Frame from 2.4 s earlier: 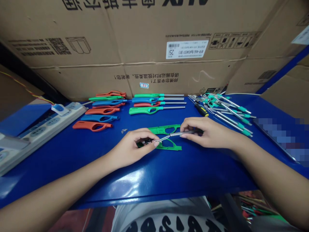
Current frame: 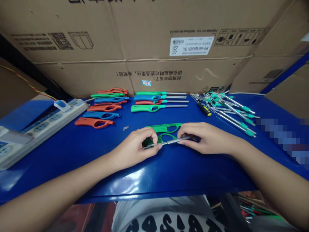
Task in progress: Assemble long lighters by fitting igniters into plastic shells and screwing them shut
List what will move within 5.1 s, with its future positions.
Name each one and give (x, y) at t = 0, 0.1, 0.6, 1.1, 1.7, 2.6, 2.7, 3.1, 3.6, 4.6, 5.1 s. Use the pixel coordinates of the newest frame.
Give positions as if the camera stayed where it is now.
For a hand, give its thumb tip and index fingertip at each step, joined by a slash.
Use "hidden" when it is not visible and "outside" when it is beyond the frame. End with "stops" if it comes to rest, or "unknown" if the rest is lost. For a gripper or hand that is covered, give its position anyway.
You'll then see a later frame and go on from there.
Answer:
igniter assembly with metal tube and wires: (173, 141) (173, 141) (178, 130) (179, 129) (180, 137) (180, 137) (180, 137) (175, 138) (172, 139) (176, 137) (176, 137)
green lighter shell half: (161, 139) (161, 139) (159, 141) (159, 141) (159, 141) (157, 141) (157, 141) (156, 141) (156, 140) (157, 145) (156, 144)
left hand: (161, 146)/(155, 147) (162, 148)/(155, 149) (157, 136)/(159, 127) (157, 131)/(159, 128) (156, 139)/(159, 137) (155, 138)/(159, 138) (155, 138)/(159, 138) (154, 138)/(158, 138) (154, 137)/(158, 138) (155, 142)/(160, 141) (155, 142)/(160, 141)
right hand: (181, 143)/(180, 142) (181, 143)/(180, 142) (187, 132)/(186, 131) (188, 130)/(186, 132) (188, 136)/(186, 138) (189, 135)/(190, 141) (188, 135)/(189, 140) (176, 136)/(181, 137) (174, 138)/(185, 138) (179, 138)/(185, 137) (177, 139)/(178, 138)

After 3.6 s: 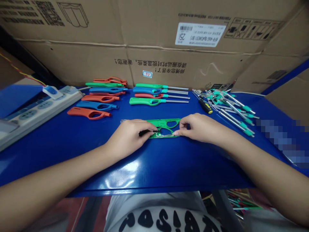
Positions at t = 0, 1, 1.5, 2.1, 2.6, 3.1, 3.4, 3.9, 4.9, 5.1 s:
green lighter shell half: (155, 135) (156, 140) (156, 140) (155, 140) (155, 140) (161, 140) (162, 138) (162, 140) (157, 139) (157, 139)
left hand: (153, 132)/(157, 133) (155, 137)/(159, 137) (154, 138)/(159, 137) (153, 137)/(159, 135) (153, 137)/(160, 136) (155, 149)/(159, 140) (150, 148)/(163, 137) (155, 147)/(165, 135) (150, 148)/(166, 143) (149, 149)/(165, 143)
right hand: (174, 134)/(184, 135) (179, 134)/(185, 134) (177, 136)/(178, 134) (173, 140)/(173, 137) (173, 140)/(173, 139) (173, 141)/(173, 140) (176, 145)/(177, 142) (171, 136)/(172, 139) (175, 142)/(174, 143) (175, 140)/(174, 143)

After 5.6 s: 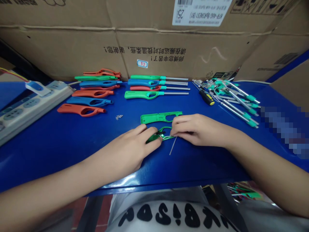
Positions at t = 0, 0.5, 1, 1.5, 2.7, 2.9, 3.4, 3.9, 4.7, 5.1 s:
right hand: (176, 134)/(173, 140) (178, 136)/(169, 142) (177, 138)/(170, 141) (173, 136)/(174, 139) (174, 135)/(173, 139) (176, 135)/(173, 139) (180, 138)/(174, 139) (179, 142)/(174, 139) (175, 140)/(173, 140) (175, 140)/(172, 139)

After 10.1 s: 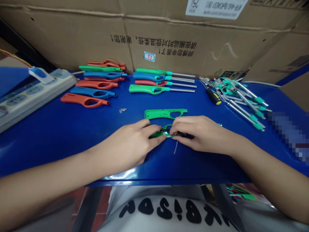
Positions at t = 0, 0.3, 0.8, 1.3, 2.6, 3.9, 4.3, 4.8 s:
igniter assembly with metal tube and wires: (175, 134) (175, 134) (175, 134) (167, 134) (180, 134) (195, 130) stops
green lighter shell half: (156, 134) (157, 134) (157, 134) (157, 134) (158, 132) (167, 129) (168, 129) (169, 131)
left hand: (150, 144)/(165, 137) (149, 145)/(164, 137) (149, 144)/(164, 137) (151, 144)/(164, 137) (152, 140)/(166, 138) (158, 143)/(170, 140) (158, 145)/(168, 143) (160, 141)/(169, 138)
right hand: (176, 138)/(172, 138) (175, 137)/(171, 138) (175, 137)/(172, 137) (174, 137)/(171, 137) (181, 140)/(181, 137) (235, 93)/(231, 90) (233, 93)/(229, 93) (249, 79)/(247, 82)

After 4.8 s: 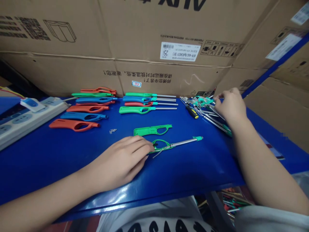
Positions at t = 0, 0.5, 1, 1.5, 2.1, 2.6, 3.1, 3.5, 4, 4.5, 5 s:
green lighter shell half: (154, 147) (154, 147) (154, 147) (149, 149) (143, 151) (143, 153) (142, 153) (142, 154) (143, 154) (148, 149) (151, 147)
small teal plastic trigger: (211, 101) (178, 123) (178, 124) (175, 125) (156, 146) (154, 147) (154, 148) (155, 148) (153, 149) (156, 148) (156, 145)
left hand: (147, 157)/(155, 154) (148, 157)/(156, 148) (146, 156)/(156, 147) (146, 154)/(153, 144) (146, 154)/(152, 148) (145, 155)/(151, 150) (146, 157)/(151, 151) (145, 156)/(151, 151) (145, 157)/(153, 145) (141, 157)/(157, 146) (147, 153)/(153, 146)
right hand: (214, 99)/(213, 100) (184, 121)/(181, 121) (178, 120)/(174, 121) (179, 129)/(181, 130) (163, 146)/(163, 148) (161, 149)/(163, 151) (162, 149)/(163, 152) (162, 150)/(163, 153) (170, 152)/(163, 155) (160, 146)/(159, 143) (208, 103)/(204, 101)

